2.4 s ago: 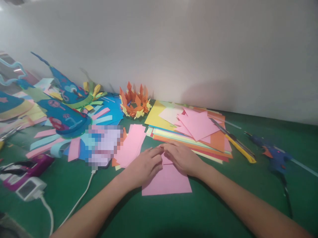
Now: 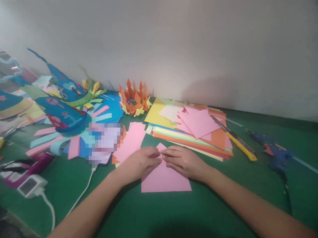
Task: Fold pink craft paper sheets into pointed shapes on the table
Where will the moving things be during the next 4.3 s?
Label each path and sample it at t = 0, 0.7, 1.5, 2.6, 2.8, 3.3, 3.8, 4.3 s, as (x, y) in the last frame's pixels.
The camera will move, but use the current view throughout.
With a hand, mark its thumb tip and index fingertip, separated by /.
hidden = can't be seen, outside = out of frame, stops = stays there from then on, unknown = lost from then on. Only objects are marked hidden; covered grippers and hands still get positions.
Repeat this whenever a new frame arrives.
left hand: (159, 162)/(162, 164) (161, 165)/(163, 164) (163, 165)/(162, 166) (162, 166)/(162, 164) (161, 173)/(157, 164) (156, 171)/(154, 167) (152, 165)/(160, 164) (158, 166)/(160, 170)
right hand: (167, 165)/(161, 160) (167, 164)/(160, 159) (167, 152)/(160, 148) (167, 155)/(159, 151) (168, 155)/(159, 151) (168, 156)/(161, 155) (164, 155)/(162, 157) (164, 169)/(164, 152)

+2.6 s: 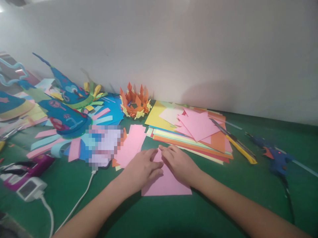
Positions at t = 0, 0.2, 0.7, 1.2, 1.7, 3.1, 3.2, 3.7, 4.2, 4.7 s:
left hand: (162, 170)/(162, 168) (161, 176)/(157, 167) (157, 174)/(154, 170) (152, 168)/(160, 167) (158, 169)/(160, 173) (157, 169)/(166, 161) stops
right hand: (167, 158)/(159, 154) (168, 158)/(159, 154) (168, 159)/(161, 158) (165, 158)/(162, 160) (164, 172)/(165, 155) (172, 154)/(169, 157) (172, 154)/(169, 157) (171, 154)/(173, 158) stops

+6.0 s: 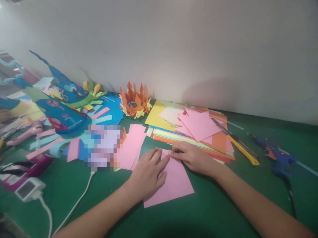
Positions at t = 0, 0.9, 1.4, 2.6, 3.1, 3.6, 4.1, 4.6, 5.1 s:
left hand: (165, 171)/(169, 157) (165, 174)/(170, 157) (167, 174)/(170, 158) (167, 174)/(166, 160) (159, 163)/(164, 160) (159, 167)/(160, 154) (146, 152)/(147, 144) (148, 154)/(149, 153) (148, 155)/(149, 160)
right hand: (174, 156)/(169, 157) (171, 152)/(166, 153) (179, 149)/(173, 154) (173, 153)/(168, 144) (166, 168)/(162, 160) (163, 158)/(157, 154) (170, 161)/(162, 156) (172, 163)/(163, 154) (172, 163)/(161, 151)

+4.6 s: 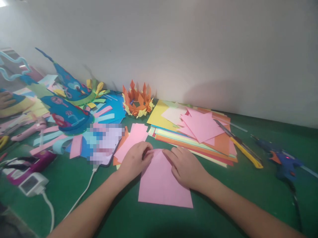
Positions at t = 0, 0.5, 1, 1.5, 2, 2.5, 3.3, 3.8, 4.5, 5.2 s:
left hand: (149, 153)/(150, 153) (149, 155)/(151, 159) (151, 158)/(153, 164) (150, 159)/(152, 165) (151, 159)/(153, 164) (150, 158)/(151, 161) (150, 159)/(153, 163) (150, 160)/(154, 164) (150, 159)/(151, 166) (151, 159)/(151, 167)
right hand: (173, 163)/(164, 154) (173, 163)/(162, 151) (173, 163)/(162, 150) (173, 163)/(161, 154) (171, 162)/(161, 153) (170, 162)/(158, 158) (171, 162)/(158, 158) (171, 162)/(158, 158) (172, 162)/(160, 152) (171, 162)/(161, 151)

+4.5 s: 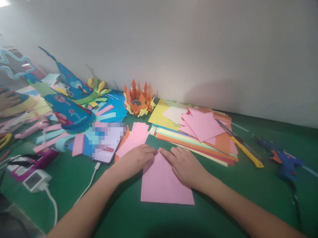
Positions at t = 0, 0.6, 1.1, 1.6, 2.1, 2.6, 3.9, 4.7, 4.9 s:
pink craft paper sheet: (166, 177) (166, 178) (166, 177) (166, 177) (166, 178) (166, 178) (168, 177) (170, 167) (170, 166)
left hand: (152, 157)/(152, 165) (152, 158)/(152, 165) (150, 160)/(149, 168) (155, 156)/(153, 160) (151, 156)/(147, 155) (152, 163)/(158, 164) (160, 171)/(157, 161) (164, 181)/(159, 177) (164, 179)/(166, 181)
right hand: (173, 161)/(161, 151) (172, 161)/(163, 150) (173, 161)/(162, 150) (173, 161)/(163, 150) (173, 161)/(162, 150) (174, 160)/(164, 146) (176, 160)/(166, 144) (173, 154)/(171, 138) (175, 154)/(174, 134)

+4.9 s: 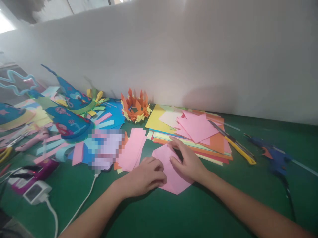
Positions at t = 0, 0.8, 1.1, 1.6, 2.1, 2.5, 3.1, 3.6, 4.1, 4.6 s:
pink craft paper sheet: (168, 169) (160, 158) (160, 160) (159, 160) (159, 162) (158, 163) (157, 166) stops
left hand: (163, 182)/(165, 184) (164, 175)/(171, 167) (168, 174)/(169, 166) (168, 174)/(167, 172) (169, 181)/(169, 173) (170, 180)/(169, 168) (171, 175)/(165, 167) (171, 177)/(160, 151) stops
right hand: (172, 156)/(170, 137) (176, 149)/(177, 135) (171, 160)/(173, 135) (181, 161)/(170, 139) (172, 163)/(171, 136) (174, 154)/(172, 138) (167, 156)/(164, 156) (168, 161)/(162, 160) (169, 168)/(160, 162) (169, 168)/(160, 162)

